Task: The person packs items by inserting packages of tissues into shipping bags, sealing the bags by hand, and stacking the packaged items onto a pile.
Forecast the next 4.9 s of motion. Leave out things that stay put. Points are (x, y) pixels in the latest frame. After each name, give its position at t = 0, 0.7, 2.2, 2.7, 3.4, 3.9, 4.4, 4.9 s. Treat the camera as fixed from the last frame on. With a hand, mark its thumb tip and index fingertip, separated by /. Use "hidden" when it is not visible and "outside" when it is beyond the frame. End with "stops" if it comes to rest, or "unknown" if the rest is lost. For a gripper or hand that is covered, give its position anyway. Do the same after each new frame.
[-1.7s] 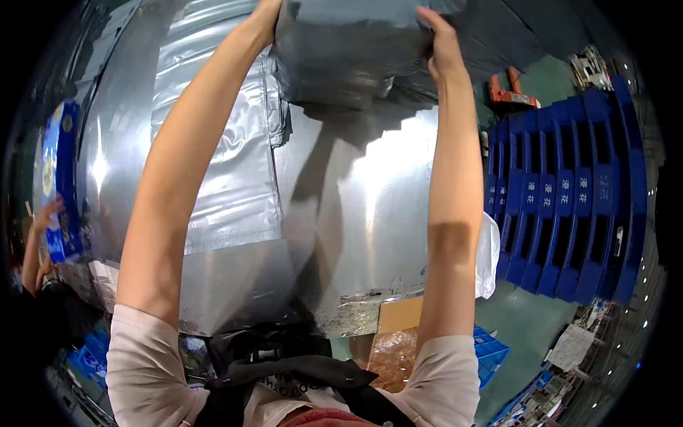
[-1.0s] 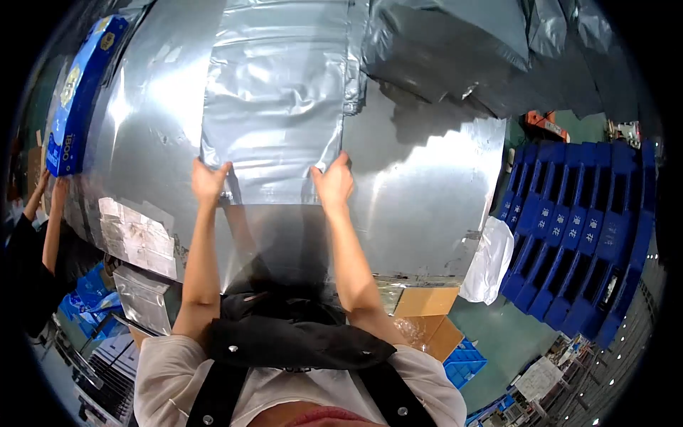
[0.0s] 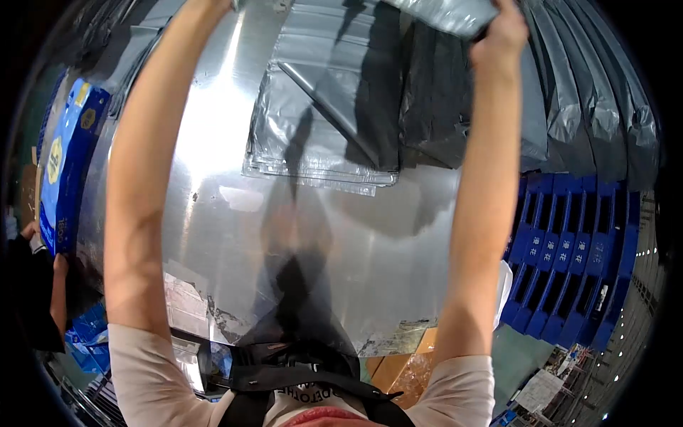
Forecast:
gray plastic shipping bag: (438, 13) (358, 62) (326, 102) stops
blue Manhua tissue pack: hidden hidden (161, 420) (179, 372) (161, 333) (212, 278) (226, 359) (255, 385)
left hand: outside (314, 47)/(301, 51) (150, 328)/(147, 325) outside (154, 383)/(153, 377) (239, 356)/(239, 357) (177, 349)/(191, 335) (183, 354)/(199, 342)
right hand: outside (425, 70)/(414, 62) (339, 300)/(348, 305) (326, 307)/(331, 314) (311, 316)/(311, 324) (304, 329)/(305, 317) (287, 387)/(276, 374) (312, 425)/(301, 401)

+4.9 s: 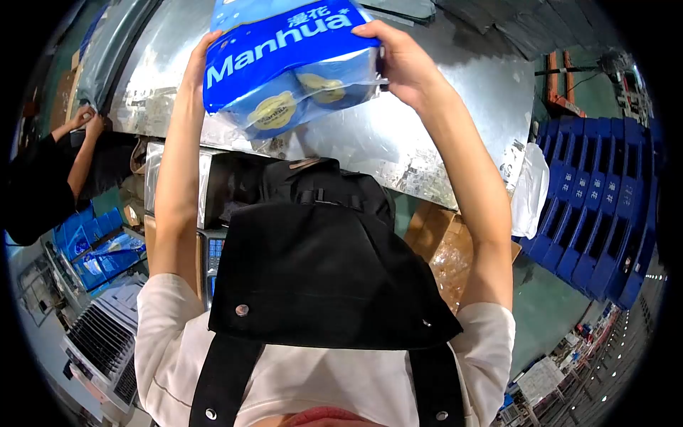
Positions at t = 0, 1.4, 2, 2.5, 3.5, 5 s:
gray plastic shipping bag: (400, 7) outside outside outside (382, 35) (354, 108)
blue Manhua tissue pack: (288, 53) (374, 40) (374, 40) (374, 40) hidden hidden
left hand: (224, 30)/(243, 32) outside outside outside (340, 131)/(333, 141) (295, 140)/(287, 144)
right hand: (357, 28)/(345, 32) outside outside outside (366, 137)/(363, 136) (339, 166)/(340, 159)

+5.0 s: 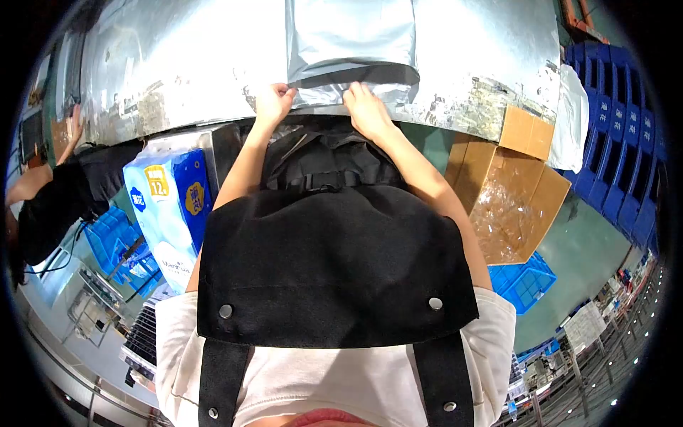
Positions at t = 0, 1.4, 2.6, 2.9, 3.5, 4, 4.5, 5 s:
gray plastic shipping bag: (350, 37) outside hidden hidden hidden hidden hidden hidden
left hand: (295, 90)/(288, 96) (273, 28)/(282, 19) unknown
right hand: (352, 107)/(351, 99) (414, 21)/(413, 18) unknown

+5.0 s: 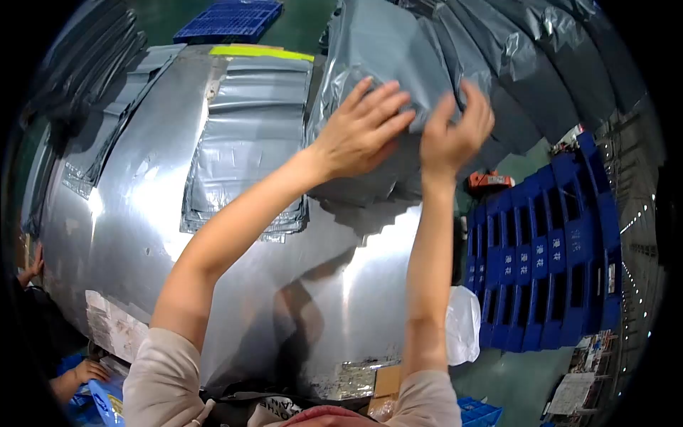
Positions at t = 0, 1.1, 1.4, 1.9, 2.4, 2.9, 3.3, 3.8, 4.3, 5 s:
gray plastic shipping bag: (384, 69) (389, 51) stops
blue Manhua tissue pack: (109, 400) (109, 400) (109, 400) (109, 400) outside (134, 402) (112, 348) (134, 251) (137, 281) (173, 330)

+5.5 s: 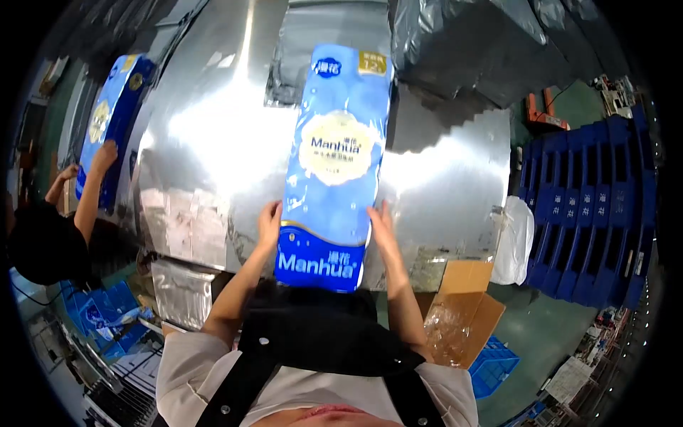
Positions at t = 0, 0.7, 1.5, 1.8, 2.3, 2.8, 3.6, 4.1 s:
gray plastic shipping bag: (333, 23) (327, 16) (334, 18) (333, 24) (320, 158) (327, 161) (319, 154) (331, 158)
left hand: (280, 204)/(281, 204) (311, 67)/(311, 65) (296, 69)/(295, 68) (293, 108)/(289, 108) (313, 276)/(319, 261) (288, 266)/(283, 275) (283, 258)/(277, 259) (277, 250)/(277, 248)
right hand: (369, 208)/(381, 203) (341, 35)/(347, 42) (386, 63)/(383, 59) (377, 112)/(383, 113) (335, 266)/(338, 264) (376, 261)/(384, 266) (312, 261)/(321, 257) (320, 279)/(322, 276)

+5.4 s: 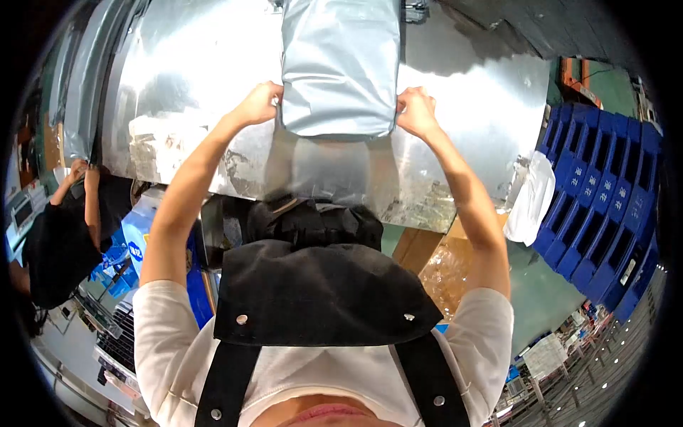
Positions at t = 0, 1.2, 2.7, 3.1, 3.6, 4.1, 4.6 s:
blue Manhua tissue pack: (144, 235) hidden (196, 242) (166, 205) (172, 75) (212, 122) (253, 134)

